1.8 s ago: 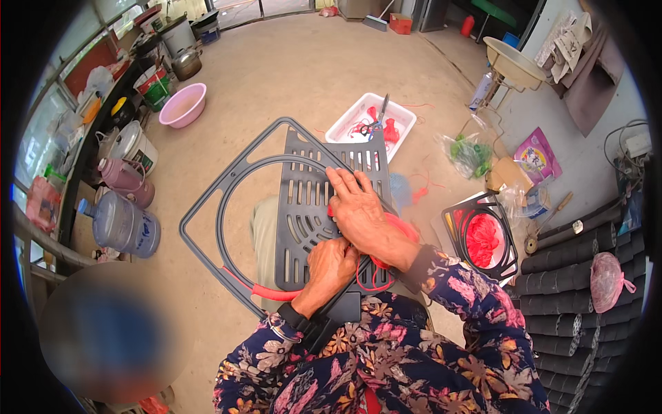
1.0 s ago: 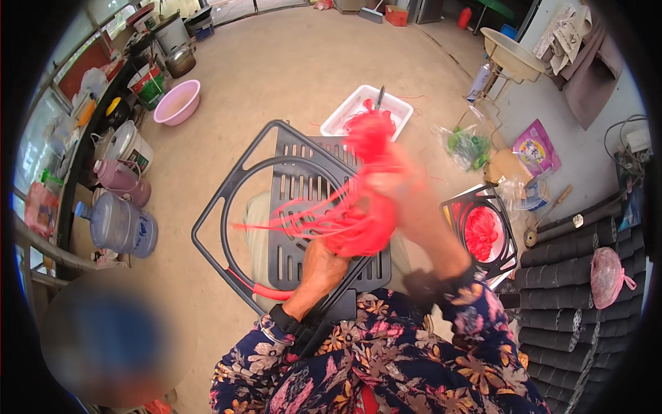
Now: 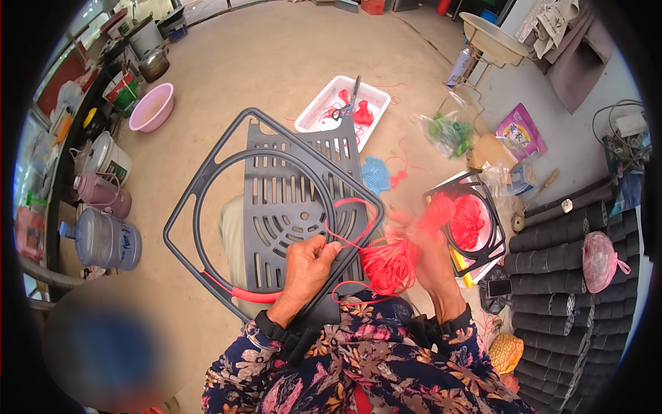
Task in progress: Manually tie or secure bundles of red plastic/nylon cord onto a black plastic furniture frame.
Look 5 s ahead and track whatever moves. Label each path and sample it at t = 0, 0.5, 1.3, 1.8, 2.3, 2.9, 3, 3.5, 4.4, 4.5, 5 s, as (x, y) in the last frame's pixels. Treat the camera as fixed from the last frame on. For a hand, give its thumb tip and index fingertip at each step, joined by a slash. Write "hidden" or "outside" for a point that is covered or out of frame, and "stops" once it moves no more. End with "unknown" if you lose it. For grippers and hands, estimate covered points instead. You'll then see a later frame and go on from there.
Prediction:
black plastic frame with ring: (269, 219) (264, 229) (270, 232) (268, 229) (251, 204) (258, 216) (259, 214) (261, 216) (267, 215) (269, 216) (278, 219)
bundle of red cord: (405, 248) (521, 268) (477, 247) (395, 266) (346, 214) (337, 236) (337, 237) (303, 206) (399, 241) (397, 244) (394, 252)
left hand: (338, 246)/(319, 259) (327, 237)/(324, 251) (323, 239)/(328, 247) (334, 244)/(329, 261) (343, 245)/(325, 254) (340, 247)/(322, 256) (340, 247)/(323, 256) (341, 249)/(331, 255) (341, 256)/(330, 265) stops
right hand: (413, 228)/(408, 223) (537, 251)/(535, 247) (469, 229)/(469, 218) (385, 267)/(387, 231) (352, 226)/(361, 209) (338, 219)/(336, 196) (333, 217)/(330, 195) (298, 218)/(299, 191) (413, 215)/(403, 208) (411, 215)/(404, 212) (407, 224)/(408, 219)

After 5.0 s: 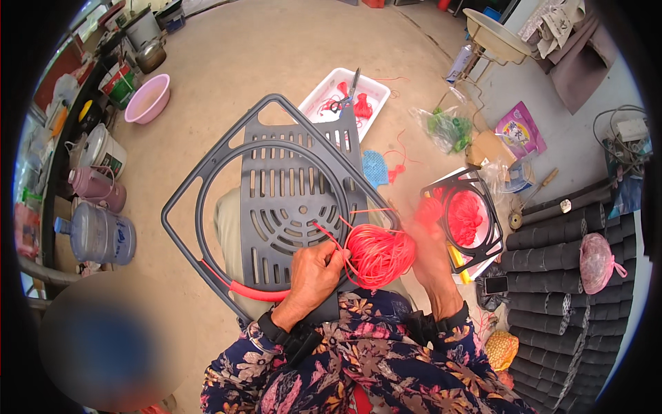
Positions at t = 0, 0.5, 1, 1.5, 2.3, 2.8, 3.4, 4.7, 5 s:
black plastic frame with ring: (274, 214) (274, 214) (282, 224) (273, 228) (274, 228) (273, 229) (241, 209) (255, 201) (268, 212)
bundle of red cord: (393, 248) (391, 251) (394, 255) (493, 299) (507, 262) (447, 278) (352, 261) (344, 252) (341, 248)
left hand: (345, 252)/(330, 263) (346, 256)/(328, 264) (347, 259)/(334, 272) (340, 246)/(331, 260) (336, 243)/(338, 252) (342, 253)/(334, 269) (330, 251)/(314, 262) (342, 252)/(329, 256) (343, 256)/(330, 260)
right hand: (407, 221)/(408, 215) (404, 225)/(398, 217) (406, 229)/(403, 221) (536, 285)/(528, 275) (537, 215)/(529, 211) (464, 231)/(445, 232) (334, 234)/(331, 222) (315, 226)/(325, 209) (315, 228)/(320, 208)

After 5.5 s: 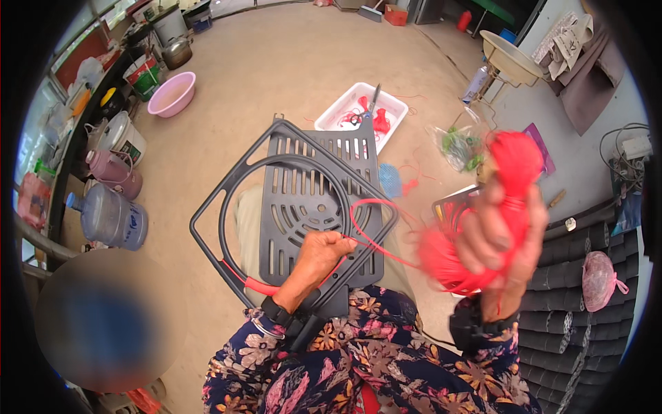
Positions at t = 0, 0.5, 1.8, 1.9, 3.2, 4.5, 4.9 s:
black plastic frame with ring: (290, 221) (296, 221) (261, 193) (261, 193) (286, 213) (284, 223) (285, 221)
bundle of red cord: (491, 228) (494, 257) (387, 243) (387, 242) (359, 253) (409, 259) (391, 276)
left hand: (355, 244)/(349, 255) (349, 239)/(354, 248) (340, 242)/(323, 252) (340, 242)/(325, 251) (354, 251)/(344, 253) (327, 227)/(335, 238) (335, 229)/(341, 242)
right hand: (533, 184)/(496, 194) (521, 227)/(498, 225) (384, 245)/(393, 225) (383, 245)/(392, 225) (339, 230)/(346, 216) (398, 251)/(395, 231) (377, 274)/(376, 268)

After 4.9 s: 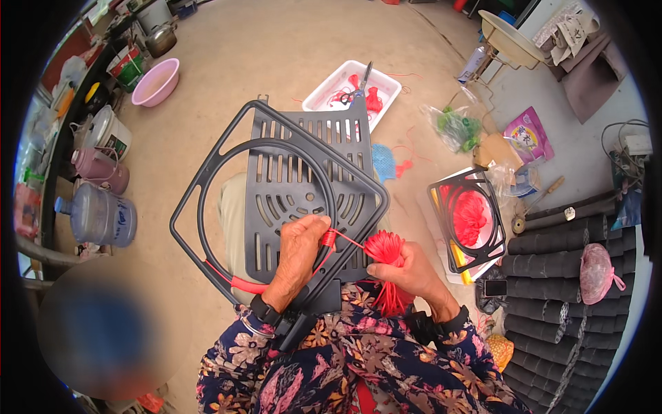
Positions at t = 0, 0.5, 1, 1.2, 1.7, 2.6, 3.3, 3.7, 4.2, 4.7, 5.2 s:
black plastic frame with ring: (273, 211) (279, 214) (283, 219) (283, 221) (290, 221) (279, 212) (243, 181) (241, 179) (272, 193) (285, 196) (279, 199)
bundle of red cord: (388, 269) (398, 252) (402, 251) (407, 259) (414, 272) (453, 256) (363, 252) (368, 246) (360, 248) (336, 208) (524, 265)
left hand: (327, 218)/(334, 232) (341, 226)/(345, 240) (348, 244)/(345, 259) (348, 246)/(347, 259) (340, 237)/(347, 255) (337, 248)/(335, 260) (333, 227)/(319, 234) (337, 232)/(322, 238) (354, 249)/(341, 253) (359, 254)/(348, 257) (349, 232)/(334, 247)
right hand: (372, 268)/(372, 260) (386, 222)/(387, 224) (392, 224)/(394, 226) (396, 241)/(399, 239) (401, 262)/(405, 260) (434, 257)/(432, 241) (359, 247)/(377, 207) (375, 237)/(378, 220) (355, 217)/(361, 204) (318, 209)/(327, 193) (585, 217)/(561, 227)

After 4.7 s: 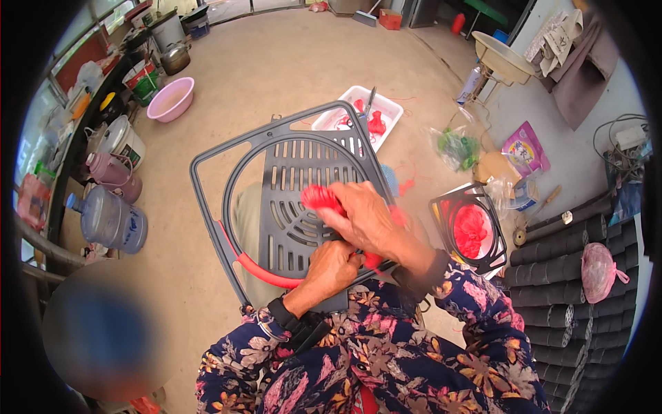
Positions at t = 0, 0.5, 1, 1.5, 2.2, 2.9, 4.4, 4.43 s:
black plastic frame with ring: (295, 205) (289, 208) (298, 218) (289, 220) (294, 220) (298, 218) (288, 198) (289, 200)
bundle of red cord: (341, 212) (513, 248) (511, 241) (523, 239) (581, 260) (439, 264) (362, 248) (362, 248)
left hand: (362, 258)/(352, 262) (353, 237)/(339, 251) (359, 246)/(345, 259) (352, 229)/(338, 243) (344, 227)/(349, 230) (357, 232)/(354, 246) (355, 250)/(339, 258) (355, 250)/(339, 259)
right hand: (325, 212)/(333, 199) (565, 196)/(542, 207) (554, 182)/(534, 192) (582, 187)/(558, 190) (630, 231)/(624, 237) (454, 230)/(433, 239) (352, 223)/(358, 210) (351, 223)/(359, 210)

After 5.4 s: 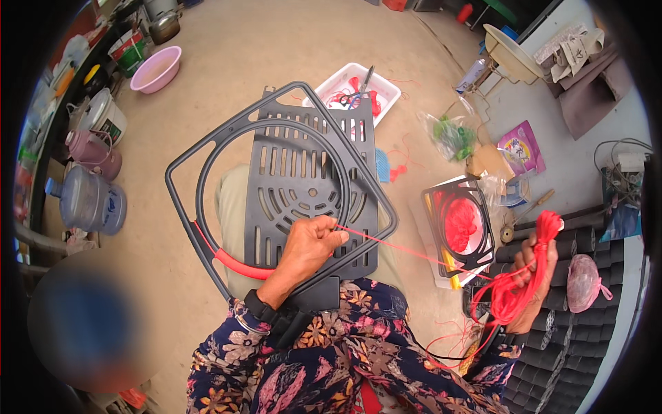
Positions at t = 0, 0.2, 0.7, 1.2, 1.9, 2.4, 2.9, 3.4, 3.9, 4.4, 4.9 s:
black plastic frame with ring: (277, 195) (277, 195) (274, 193) (267, 196) (268, 202) (263, 201) (271, 211) (284, 202) (282, 208) (260, 202) (258, 199)
bundle of red cord: (525, 279) (505, 272) (397, 241) (350, 205) (345, 224) (317, 199) (403, 226) (458, 264) (376, 226) (353, 230) (353, 226)
left hand: (342, 233)/(335, 243) (335, 231)/(338, 236) (327, 222)/(327, 240) (343, 226)/(336, 239) (345, 236)/(331, 244) (341, 232)/(330, 240) (344, 236)/(337, 249) (342, 225)/(342, 237) (352, 242)/(330, 256) (340, 233)/(323, 243) (342, 238)/(321, 250)
right hand: (552, 237)/(534, 240) (527, 236)/(510, 240) (394, 231)/(397, 230) (359, 222)/(369, 207) (346, 220)/(339, 192) (314, 200)/(311, 184) (458, 166)/(424, 173) (471, 246)/(460, 253) (364, 216)/(379, 220) (355, 245)/(360, 210) (360, 237)/(357, 213)

